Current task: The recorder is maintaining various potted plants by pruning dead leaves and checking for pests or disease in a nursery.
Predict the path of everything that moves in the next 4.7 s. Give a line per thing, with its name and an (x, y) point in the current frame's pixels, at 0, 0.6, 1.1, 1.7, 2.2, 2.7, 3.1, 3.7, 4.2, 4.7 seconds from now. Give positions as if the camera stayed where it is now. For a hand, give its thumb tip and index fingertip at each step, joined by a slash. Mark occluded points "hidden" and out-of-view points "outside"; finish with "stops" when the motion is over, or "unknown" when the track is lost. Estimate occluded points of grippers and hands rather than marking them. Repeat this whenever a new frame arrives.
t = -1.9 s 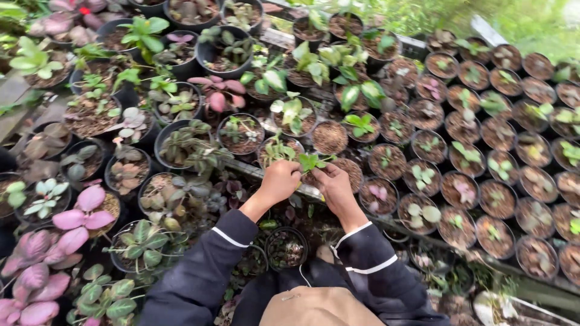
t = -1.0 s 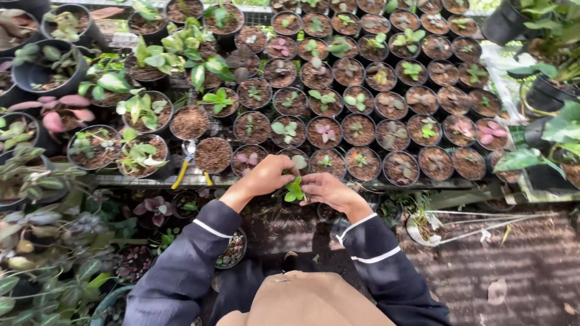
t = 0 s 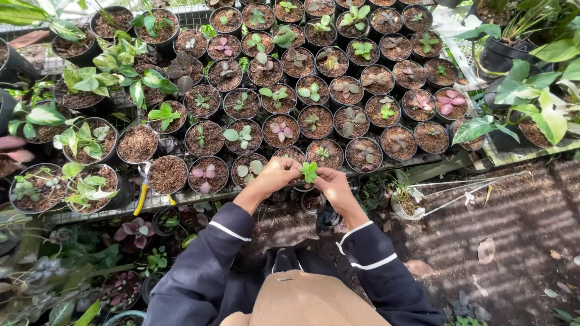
small green plant cutting: (309, 171) (284, 169) (253, 167) (243, 174) (152, 191) (124, 189) (136, 181) (130, 177) (132, 178) (114, 196)
left hand: (300, 173)/(302, 175) (287, 169)/(288, 165) (266, 168)/(269, 166) (272, 183)/(273, 171) (201, 189)/(198, 180) (170, 193)/(168, 191) (181, 190)/(176, 187) (182, 189)/(175, 184) (184, 195)/(176, 177) (176, 204)/(167, 176)
right hand: (312, 177)/(308, 172) (298, 176)/(294, 174) (279, 173)/(275, 171) (280, 179)/(277, 175) (220, 186)/(219, 181) (193, 216)/(181, 187) (198, 212)/(188, 187) (198, 210)/(187, 188) (189, 206)/(186, 190) (194, 200)/(184, 186)

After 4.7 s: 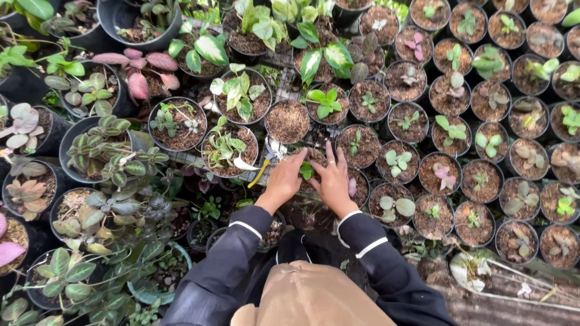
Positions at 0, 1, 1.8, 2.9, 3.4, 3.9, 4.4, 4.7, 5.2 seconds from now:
left hand: (298, 178)/(305, 148) (413, 189)/(406, 156) (475, 211)/(465, 167) outside/(230, 317) outside outside outside outside outside
right hand: (313, 180)/(311, 162) (441, 198)/(477, 173) (485, 211)/(530, 200) (287, 296)/(287, 252) outside outside outside outside outside

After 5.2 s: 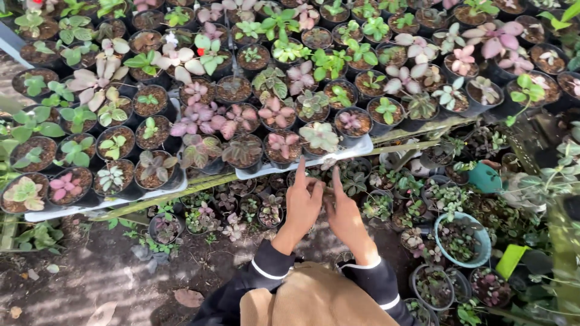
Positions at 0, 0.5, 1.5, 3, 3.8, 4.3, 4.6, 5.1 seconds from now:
left hand: (319, 185)/(302, 157) (298, 175)/(281, 149) (306, 168)/(294, 142) (278, 55)/(276, 53) (272, 52)/(274, 49) (280, 63)/(284, 54) (271, 38)/(269, 41) (265, 48)/(270, 43)
right hand: (328, 201)/(340, 167) (308, 195)/(320, 162) (313, 186)/(329, 157) (330, 95)/(331, 89) (293, 71)/(296, 71) (289, 55)/(291, 37) (291, 63)/(287, 43) (294, 61)/(290, 47)

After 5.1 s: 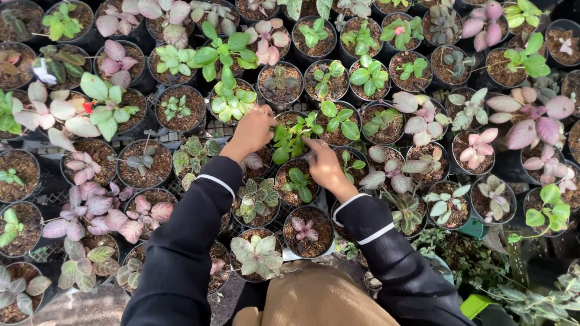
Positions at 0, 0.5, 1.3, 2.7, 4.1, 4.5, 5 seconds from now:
larger leafy green stem cutting: (292, 136) (292, 136) (293, 134) (299, 134) (470, 225) outside outside
left hand: (270, 134)/(275, 126) (288, 138)/(282, 121) (286, 137)/(282, 134) (283, 142)/(279, 143) (462, 179)/(461, 172) (554, 297)/(555, 282) outside
right hand: (312, 155)/(304, 135) (302, 152)/(292, 130) (311, 148)/(304, 138) (294, 164)/(288, 143) (459, 199)/(457, 185) (576, 304)/outside outside

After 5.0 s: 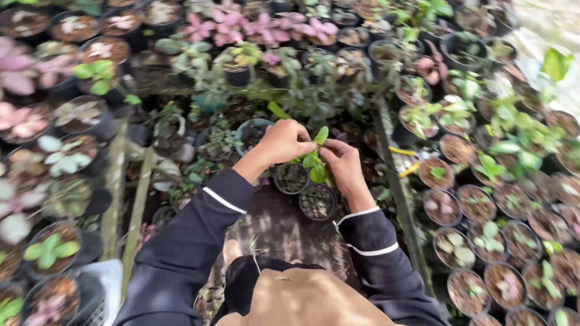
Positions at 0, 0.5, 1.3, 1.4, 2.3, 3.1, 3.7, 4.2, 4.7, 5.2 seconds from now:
larger leafy green stem cutting: (316, 158) (399, 184) (461, 170) (473, 174) (509, 161) (511, 158) (512, 165) (497, 163) (488, 158) (482, 155)
tiny green leaf sprig: hidden hidden (431, 157) (439, 154) (473, 152) (478, 146) (468, 142) (448, 128) (423, 108) (424, 98)
left hand: (313, 147)/(307, 144) (396, 172)/(384, 166) (442, 129)/(437, 133) (433, 143)/(429, 142) (503, 150)/(506, 149) (506, 153)/(505, 153) (494, 157)/(495, 158) (449, 138)/(449, 144) (410, 107)/(410, 110) (416, 105)/(410, 105)
right hand: (321, 149)/(319, 142) (407, 174)/(406, 169) (471, 173)/(470, 168) (482, 176)/(478, 170) (498, 167)/(497, 164) (500, 164)/(499, 162) (504, 165)/(503, 165) (492, 167)/(488, 168) (487, 163)/(484, 165) (485, 161)/(485, 160)

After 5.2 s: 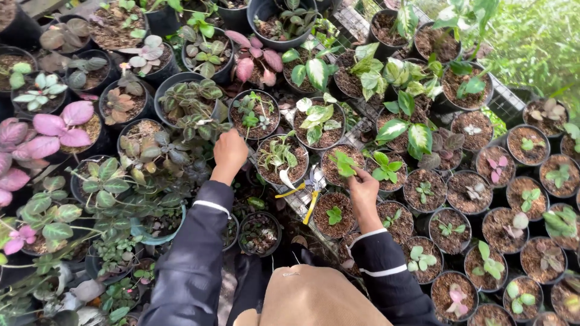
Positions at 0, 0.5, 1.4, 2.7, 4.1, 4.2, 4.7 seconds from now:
larger leafy green stem cutting: (343, 163) (345, 172) (338, 170) (340, 155) (335, 168) stops
left hand: (244, 142)/(238, 142) (354, 186)/(351, 163) (327, 197)/(324, 190) (342, 160)/(338, 153) (306, 171)/(313, 164) (314, 177)/(320, 170) (242, 137)/(238, 134)
right hand: (348, 174)/(350, 166) (352, 178)/(352, 170) (349, 177)/(350, 173) (341, 190)/(348, 170) (338, 176)/(344, 164) (338, 175)/(343, 163) (312, 169)/(313, 161)

